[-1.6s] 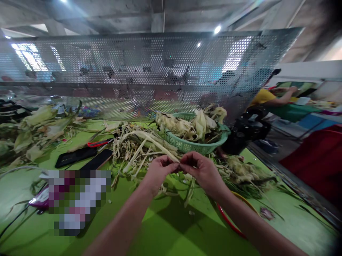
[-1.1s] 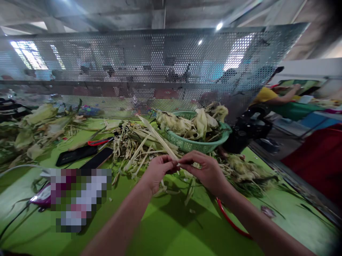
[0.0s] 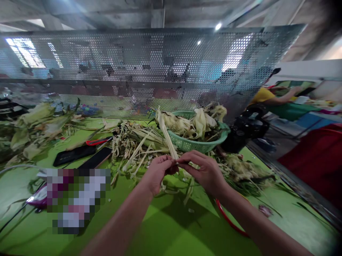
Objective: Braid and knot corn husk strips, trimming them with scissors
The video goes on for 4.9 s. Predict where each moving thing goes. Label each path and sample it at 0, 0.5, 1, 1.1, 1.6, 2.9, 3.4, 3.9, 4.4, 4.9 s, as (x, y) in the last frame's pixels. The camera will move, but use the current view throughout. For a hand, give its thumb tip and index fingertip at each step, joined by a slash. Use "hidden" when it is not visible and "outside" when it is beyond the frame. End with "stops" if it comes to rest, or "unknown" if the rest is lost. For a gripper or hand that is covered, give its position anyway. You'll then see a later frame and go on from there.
pale corn husk strip: (167, 138) (175, 133) (171, 137) (170, 137) (177, 136) (171, 140) (175, 140) (173, 144) (176, 143) (171, 146)

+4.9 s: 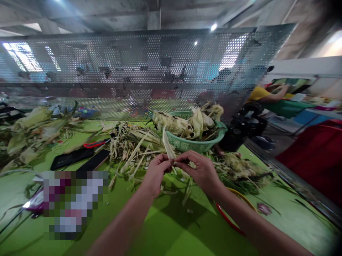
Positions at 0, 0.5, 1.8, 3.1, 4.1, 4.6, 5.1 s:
pale corn husk strip: (168, 146) (172, 146) (185, 153) (160, 139) (174, 145) (174, 147) (164, 153)
red and yellow scissors: (228, 205) (228, 205) (228, 205) (228, 194) (199, 178) (200, 179) (211, 183)
left hand: (175, 161)/(173, 162) (176, 161)/(173, 164) (175, 159)/(173, 159) (155, 147)/(154, 148) (166, 154)/(165, 156) (168, 156)/(167, 158) (166, 153)/(165, 155)
right hand: (178, 162)/(177, 162) (179, 162)/(178, 160) (179, 158)/(179, 160) (224, 193)/(217, 176) (183, 184)/(177, 166) (184, 187)/(180, 177) (208, 180)/(202, 168)

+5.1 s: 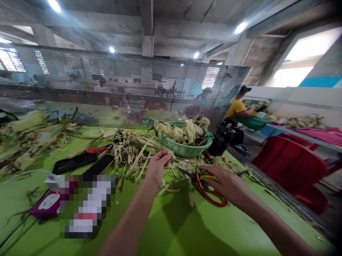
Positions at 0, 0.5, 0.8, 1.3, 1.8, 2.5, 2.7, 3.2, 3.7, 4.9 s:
pale corn husk strip: (171, 154) (174, 155) (182, 155) (185, 154) (179, 163) (175, 172) (176, 173) (177, 174) (173, 169) (166, 168)
braided corn husk bundle: (167, 187) (167, 187) (167, 187) (166, 189) (166, 168) (170, 180) (172, 182) (174, 185) (171, 189) (167, 198)
left hand: (173, 154)/(171, 157) (176, 156)/(173, 157) (174, 161)/(172, 162) (165, 189)/(165, 188) (168, 170)/(162, 167) (177, 176)/(171, 171) (178, 177)/(172, 172) (178, 176)/(172, 173) (173, 176)/(168, 173) (169, 174)/(165, 173)
right hand: (205, 177)/(199, 168) (176, 156)/(176, 159) (184, 156)/(184, 157) (188, 156)/(188, 157) (183, 164)/(182, 168) (180, 172)/(179, 174) (180, 173)/(181, 176) (181, 174)/(183, 177) (177, 173)/(178, 176) (171, 175)/(171, 175)

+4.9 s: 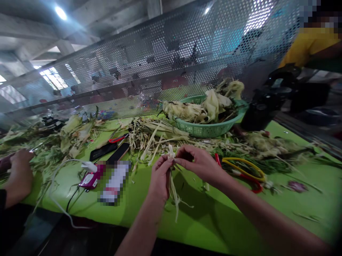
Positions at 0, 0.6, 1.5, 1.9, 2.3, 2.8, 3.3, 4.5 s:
pale corn husk strip: (171, 152) (178, 151) (177, 153) (172, 152) (168, 152) (174, 153) (176, 153) (180, 158)
left hand: (173, 159)/(170, 158) (180, 161)/(175, 159) (177, 160)/(177, 158) (172, 158)/(172, 157) (169, 157)/(167, 159) (173, 159)/(172, 160) (174, 161)/(174, 160) (178, 164)/(177, 163)
right hand: (176, 160)/(177, 159) (179, 155)/(182, 159) (180, 155)/(182, 160) (177, 156)/(177, 156) (171, 161)/(172, 159) (172, 158)/(177, 159) (175, 157)/(179, 160) (188, 158)/(186, 154)

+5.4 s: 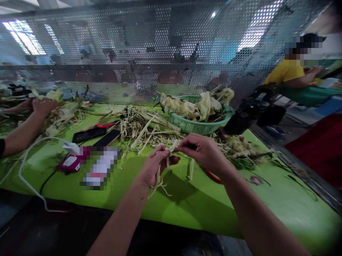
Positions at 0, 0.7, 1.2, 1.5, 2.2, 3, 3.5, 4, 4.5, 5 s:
pale corn husk strip: (174, 146) (174, 151) (175, 154) (174, 153) (166, 150) (167, 148) (163, 149) (168, 147) (161, 146) (168, 149)
braided corn husk bundle: (162, 169) (163, 162) (164, 170) (162, 169) (158, 165) (159, 168) (160, 161) (159, 166) (158, 158) (161, 168)
left hand: (170, 151)/(168, 151) (171, 153)/(170, 154) (175, 157)/(174, 155) (174, 157)/(172, 155) (164, 147)/(163, 150) (167, 150)/(165, 149) (165, 153)/(165, 156) (168, 150)/(167, 151) (163, 149)/(161, 149) (169, 152)/(166, 150)
right hand: (179, 149)/(179, 149) (180, 151)/(181, 154) (176, 148)/(177, 151) (175, 146)/(177, 147) (172, 152)/(170, 154) (171, 151)/(173, 156) (170, 155)/(169, 159) (171, 150)/(173, 153) (169, 154)/(167, 156) (171, 148)/(173, 152)

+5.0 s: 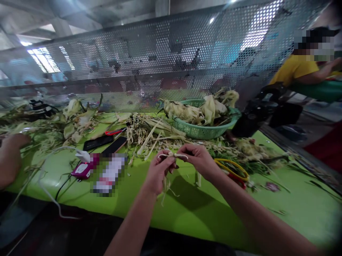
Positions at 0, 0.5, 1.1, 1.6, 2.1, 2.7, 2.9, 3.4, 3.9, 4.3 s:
pale corn husk strip: (173, 155) (166, 153) (177, 154) (175, 155) (174, 156) (176, 155) (174, 152) (176, 152) (178, 154) (179, 156)
braided corn husk bundle: (167, 174) (163, 162) (173, 162) (171, 165) (167, 169) (168, 172) (168, 171) (173, 170) (174, 171) (174, 173)
left hand: (174, 158)/(171, 156) (168, 155)/(166, 155) (172, 164)/(172, 150) (170, 156)/(171, 153) (173, 155)/(171, 158) (175, 156)/(171, 154) (177, 157)/(171, 155) stops
right hand: (177, 154)/(178, 158) (173, 157)/(171, 161) (179, 151)/(179, 155) (177, 154)/(178, 158) (173, 157)/(174, 162) (180, 155)/(180, 157) (178, 154)/(179, 155) (179, 149)/(177, 151) (184, 157)/(180, 156) (184, 157)/(182, 158)

